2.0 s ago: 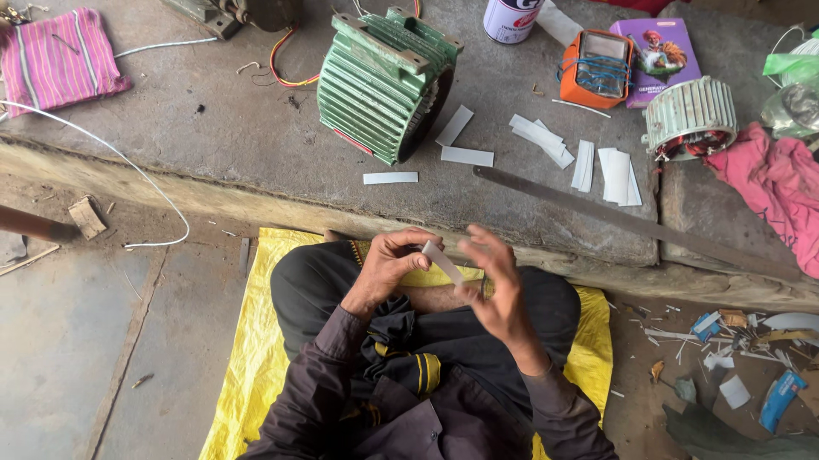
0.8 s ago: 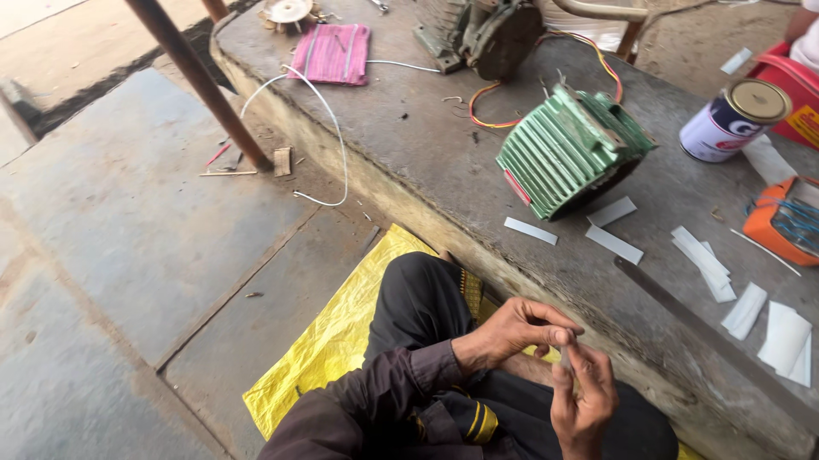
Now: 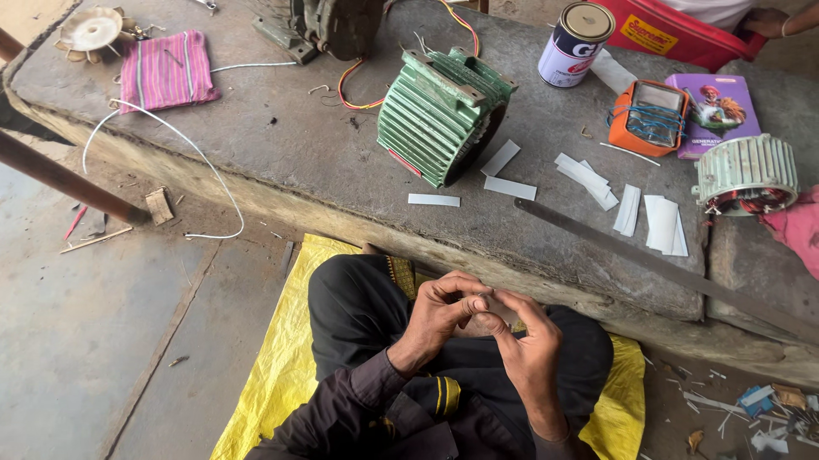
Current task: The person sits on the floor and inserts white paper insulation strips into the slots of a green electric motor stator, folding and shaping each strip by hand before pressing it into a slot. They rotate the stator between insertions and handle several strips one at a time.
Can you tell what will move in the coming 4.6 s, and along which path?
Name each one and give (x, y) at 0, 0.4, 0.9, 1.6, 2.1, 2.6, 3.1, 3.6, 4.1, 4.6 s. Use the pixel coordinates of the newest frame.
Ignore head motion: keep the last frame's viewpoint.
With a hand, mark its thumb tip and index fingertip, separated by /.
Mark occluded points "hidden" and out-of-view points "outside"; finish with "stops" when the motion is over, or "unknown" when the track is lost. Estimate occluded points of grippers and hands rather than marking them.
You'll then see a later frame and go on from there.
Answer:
white paper insulation strip: (484, 307) (489, 304) (485, 296) (489, 307) (492, 308) (502, 310) (499, 312) (494, 325) (491, 344) (503, 295)
left hand: (484, 303)/(489, 292) (484, 306)/(487, 294) (478, 303)/(481, 285) (481, 307)/(494, 301) (481, 307)/(493, 297) (475, 309)/(483, 301) (476, 313)/(480, 296) (485, 317)/(497, 304) (483, 324)/(497, 318) (483, 300)/(491, 283)
right hand: (481, 315)/(495, 291) (488, 308)/(494, 297) (486, 304)/(495, 291) (481, 318)/(492, 301) (496, 310)/(505, 300) (491, 316)/(505, 301) (493, 319)/(504, 301) (486, 341)/(497, 314) (482, 383)/(491, 315) (499, 299)/(519, 275)

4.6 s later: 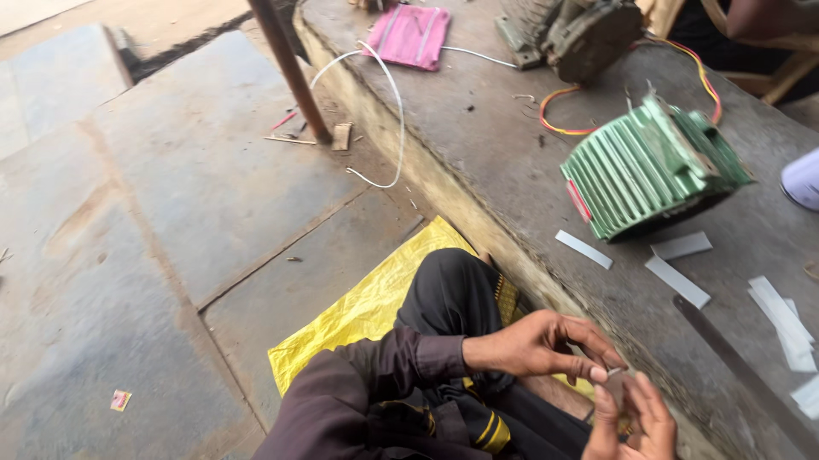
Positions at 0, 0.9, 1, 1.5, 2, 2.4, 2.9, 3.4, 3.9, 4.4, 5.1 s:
green finned motor stator: (653, 169) (653, 169) (653, 169) (653, 169) (612, 188) (616, 193) (630, 192) (635, 194) stops
white paper insulation strip: (617, 386) (593, 377) (594, 373) (650, 259) (639, 239) (640, 245) (635, 245) (648, 248) stops
left hand: (596, 377)/(613, 365) (579, 372)/(591, 364) (580, 366)/(590, 360) (548, 192)/(558, 181) (537, 154)/(544, 150) (540, 158)/(547, 152) (547, 158)/(558, 154) stops
right hand: (606, 387)/(643, 377) (588, 380)/(605, 371) (588, 375)/(601, 369) (651, 264)/(656, 257) (638, 235)/(641, 233) (638, 235)/(640, 236) (635, 243)/(639, 237) (637, 238)/(673, 224) (644, 246)/(648, 246) (644, 247)/(652, 242) (638, 250)/(661, 239)

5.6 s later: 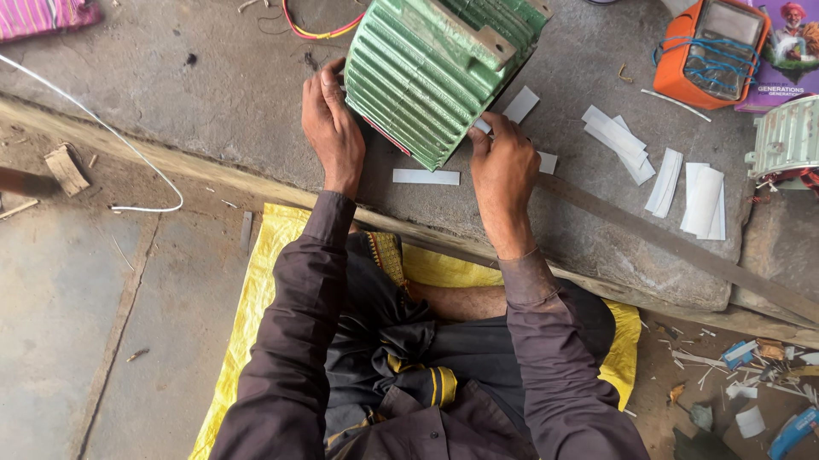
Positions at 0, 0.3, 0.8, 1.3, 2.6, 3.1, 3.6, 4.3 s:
green finned motor stator: (442, 72) (443, 70) (443, 70) (442, 68) (415, 73) (424, 76) (438, 62) (442, 59)
left hand: (326, 77)/(342, 64) (326, 77)/(342, 63) (327, 77)/(342, 63) (318, 76)/(346, 61) (350, 88)/(365, 64) (363, 63)/(372, 45) (376, 33)/(383, 11) outside/(361, 4)
right hand: (476, 134)/(485, 124) (473, 125)/(479, 111) (473, 126)/(481, 117) (473, 137)/(476, 116) (457, 161)/(460, 120) (460, 165)/(466, 117) (470, 149)/(478, 101) (482, 146)/(501, 99)

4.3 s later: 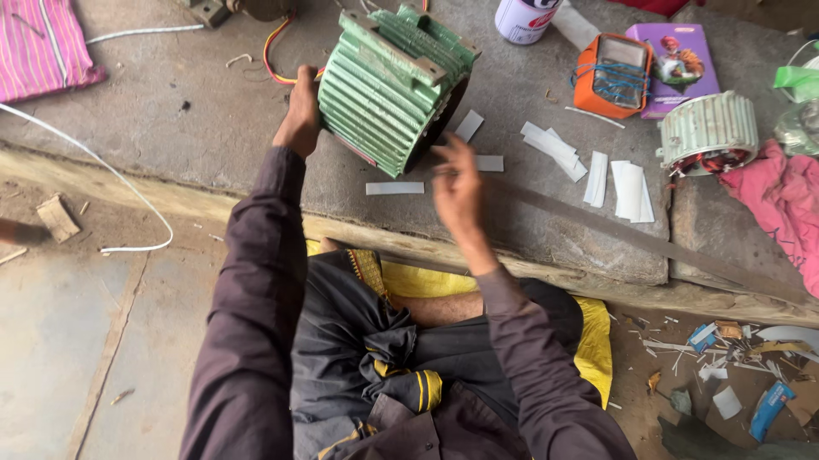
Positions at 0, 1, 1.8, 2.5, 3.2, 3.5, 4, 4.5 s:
white paper insulation strip: (485, 164) (485, 239) (485, 246) (474, 250) (509, 237) (492, 280) (484, 306) (478, 289)
left hand: (314, 52)/(328, 57) (375, 211)/(387, 206) (431, 220)/(430, 209) (439, 223)/(434, 241) (397, 195)/(399, 214) (467, 261)/(477, 233) (461, 284)/(476, 265) (461, 291)/(469, 275)
right hand: (440, 164)/(450, 124) (490, 231)/(491, 234) (490, 233)/(489, 236) (481, 243)/(475, 239) (515, 234)/(510, 230) (494, 267)/(487, 252) (484, 294)/(482, 270) (462, 321)/(473, 286)

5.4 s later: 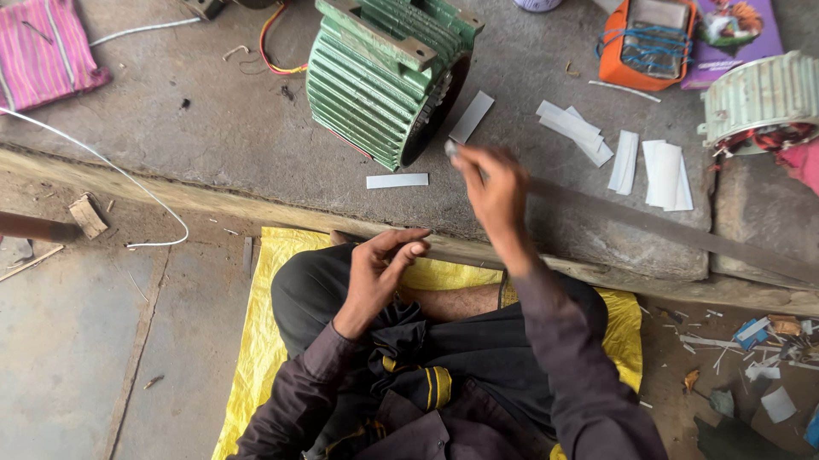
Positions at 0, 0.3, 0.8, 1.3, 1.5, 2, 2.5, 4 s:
white paper insulation strip: (453, 151) (442, 114) (452, 126) (453, 131) (457, 127) (457, 124) (454, 120) hidden
left hand: (420, 246)/(425, 228) (400, 254)/(404, 246) (410, 256)/(413, 249) (412, 255)/(415, 249) (412, 255)/(415, 248) (413, 255)/(417, 249) (411, 255)/(414, 248) (354, 97)/(358, 61)
right hand: (457, 155)/(457, 146) (445, 120)/(448, 113) (443, 120)/(446, 117) (444, 132)/(452, 112) (441, 118)/(453, 102) (453, 123)/(456, 109) (446, 121)/(450, 108) (442, 156)/(437, 122)

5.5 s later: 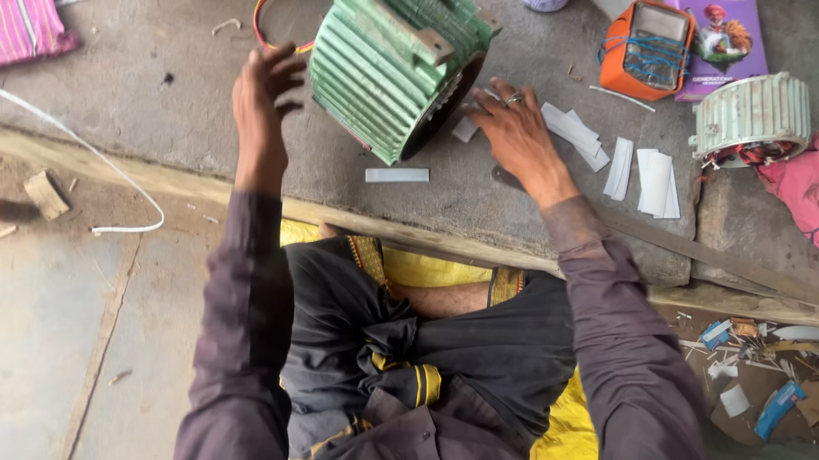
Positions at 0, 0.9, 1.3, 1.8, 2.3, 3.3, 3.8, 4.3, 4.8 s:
white paper insulation strip: (471, 123) (493, 348) (493, 320) (494, 355) (494, 340) (474, 327) (460, 332) (474, 342) (476, 345)
left hand: (250, 48)/(288, 36) (445, 309)/(461, 288) (459, 310)/(453, 272) (453, 330)/(462, 297) (461, 320)/(468, 299) (441, 317)/(448, 289) (444, 322)/(452, 300) (443, 327)/(459, 303) (444, 320)/(454, 297)
right hand: (498, 126)/(472, 111) (475, 319)/(455, 321) (471, 310)/(479, 317) (465, 376)/(461, 308) (456, 325)/(476, 297) (454, 322)/(465, 292) (437, 343)/(448, 309) (448, 394)/(445, 315) (449, 330)/(467, 302)

